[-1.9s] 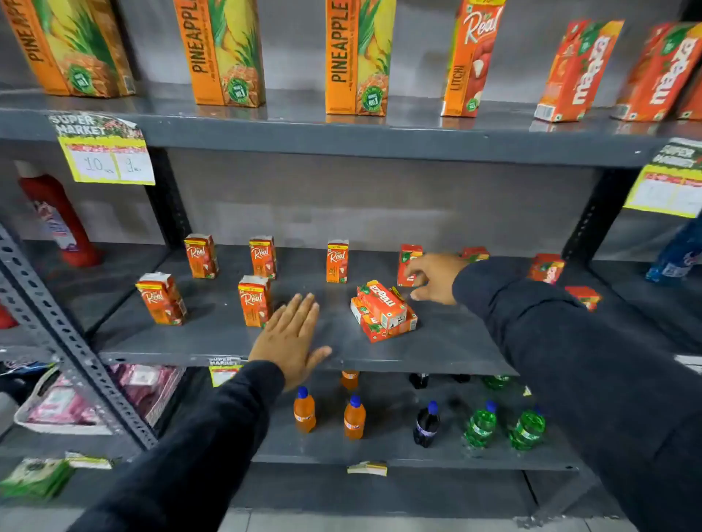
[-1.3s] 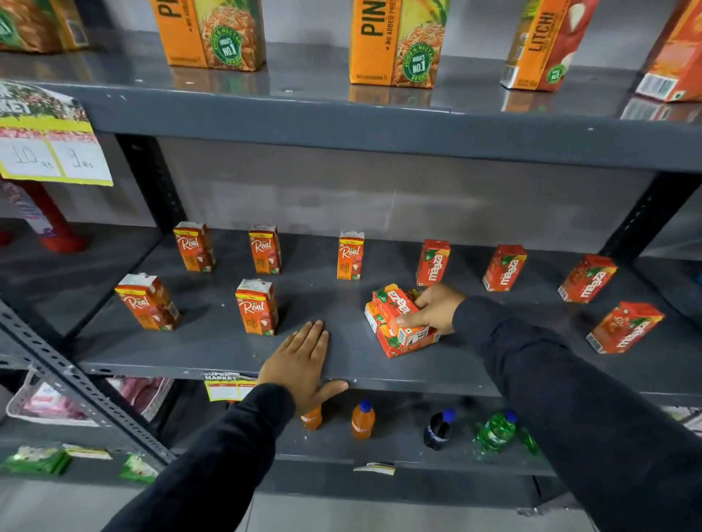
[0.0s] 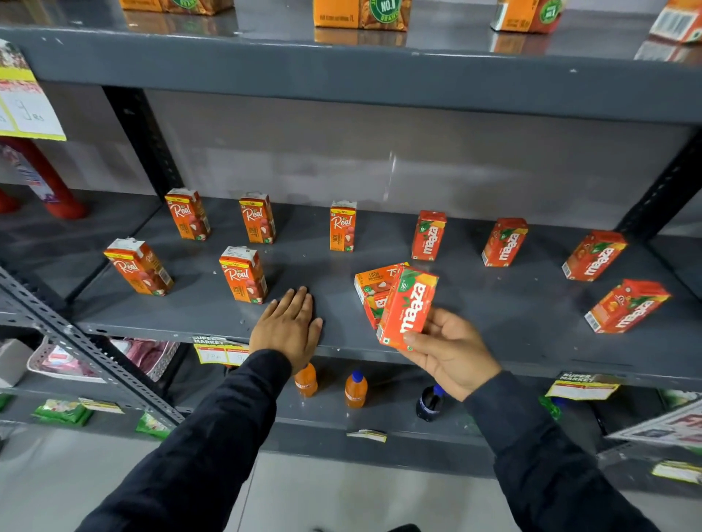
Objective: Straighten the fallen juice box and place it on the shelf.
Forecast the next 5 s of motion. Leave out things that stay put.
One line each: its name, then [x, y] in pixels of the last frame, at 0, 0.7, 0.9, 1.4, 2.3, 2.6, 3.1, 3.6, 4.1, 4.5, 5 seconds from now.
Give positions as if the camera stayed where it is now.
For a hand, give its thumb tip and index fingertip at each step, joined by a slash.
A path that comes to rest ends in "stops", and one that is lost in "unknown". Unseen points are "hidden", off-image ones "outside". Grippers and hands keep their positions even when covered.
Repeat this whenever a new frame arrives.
red Maaza juice box: [407, 308] [523, 296] stops
red Maaza juice box: [376, 309] [376, 309] [376, 309] [376, 309] [395, 301] [393, 303] [384, 317] [398, 338] [395, 340] [419, 307] [433, 294]
right hand: [405, 340]/[401, 315] [515, 321]/[523, 303] [517, 321]/[522, 306] [522, 328]/[520, 309] [366, 316]/[432, 282] [365, 324]/[425, 282] [389, 333]/[412, 291] [397, 346]/[409, 347] [395, 375]/[391, 350] [412, 339]/[418, 310] [428, 315]/[434, 298]

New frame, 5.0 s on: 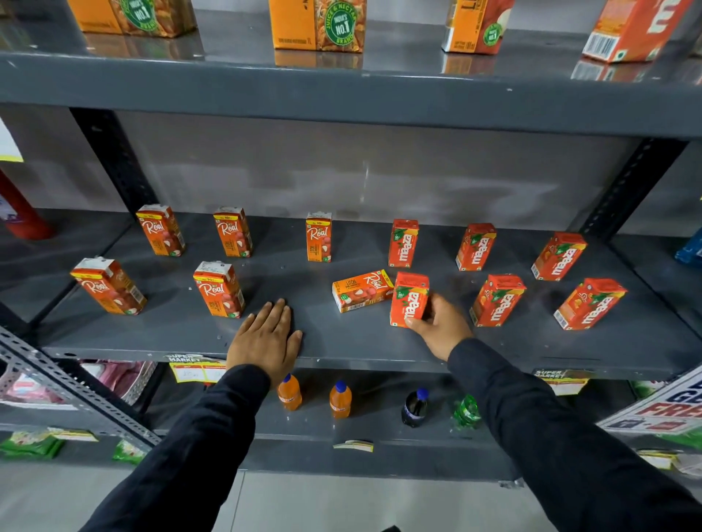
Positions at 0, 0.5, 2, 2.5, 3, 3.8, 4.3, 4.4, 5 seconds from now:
orange Real juice box: [362, 291] [362, 291] hidden [356, 279] [345, 296] [317, 296] [307, 292] stops
left hand: [299, 329]/[285, 302] [298, 330]/[286, 303] [267, 338]/[270, 317] [266, 336]/[272, 312] [267, 337]/[270, 314] [267, 338]/[267, 319] [267, 340]/[269, 317] stops

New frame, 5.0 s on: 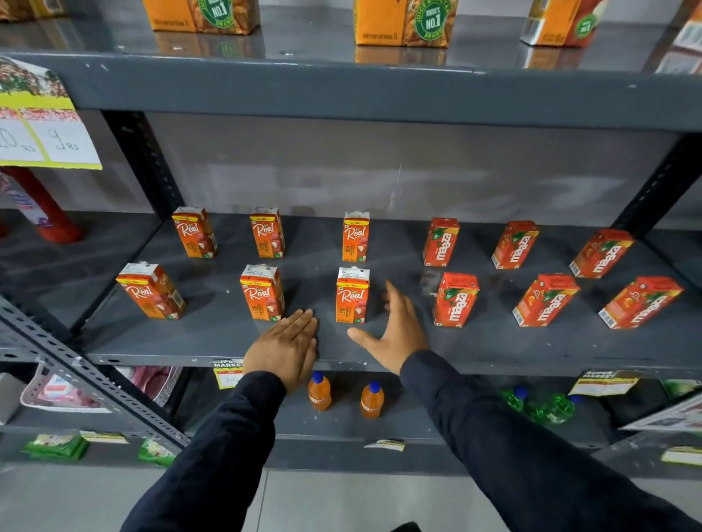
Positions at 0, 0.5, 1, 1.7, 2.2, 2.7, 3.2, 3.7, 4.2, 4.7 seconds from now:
left hand: [313, 340]/[312, 316] [313, 341]/[309, 319] [318, 339]/[311, 314] [314, 340]/[308, 316] [315, 340]/[307, 316] [313, 337]/[303, 314] [312, 338]/[303, 317] [318, 339]/[310, 316] [214, 380]/[216, 352] [214, 382]/[220, 340]
right hand: [353, 335]/[380, 292] [433, 326]/[474, 298] [432, 319]/[459, 312] [523, 320]/[572, 307] [518, 318]/[548, 321] [601, 314]/[660, 313] [602, 316]/[644, 317] [523, 326]/[571, 295] [294, 334]/[299, 299] [265, 316]/[273, 302]

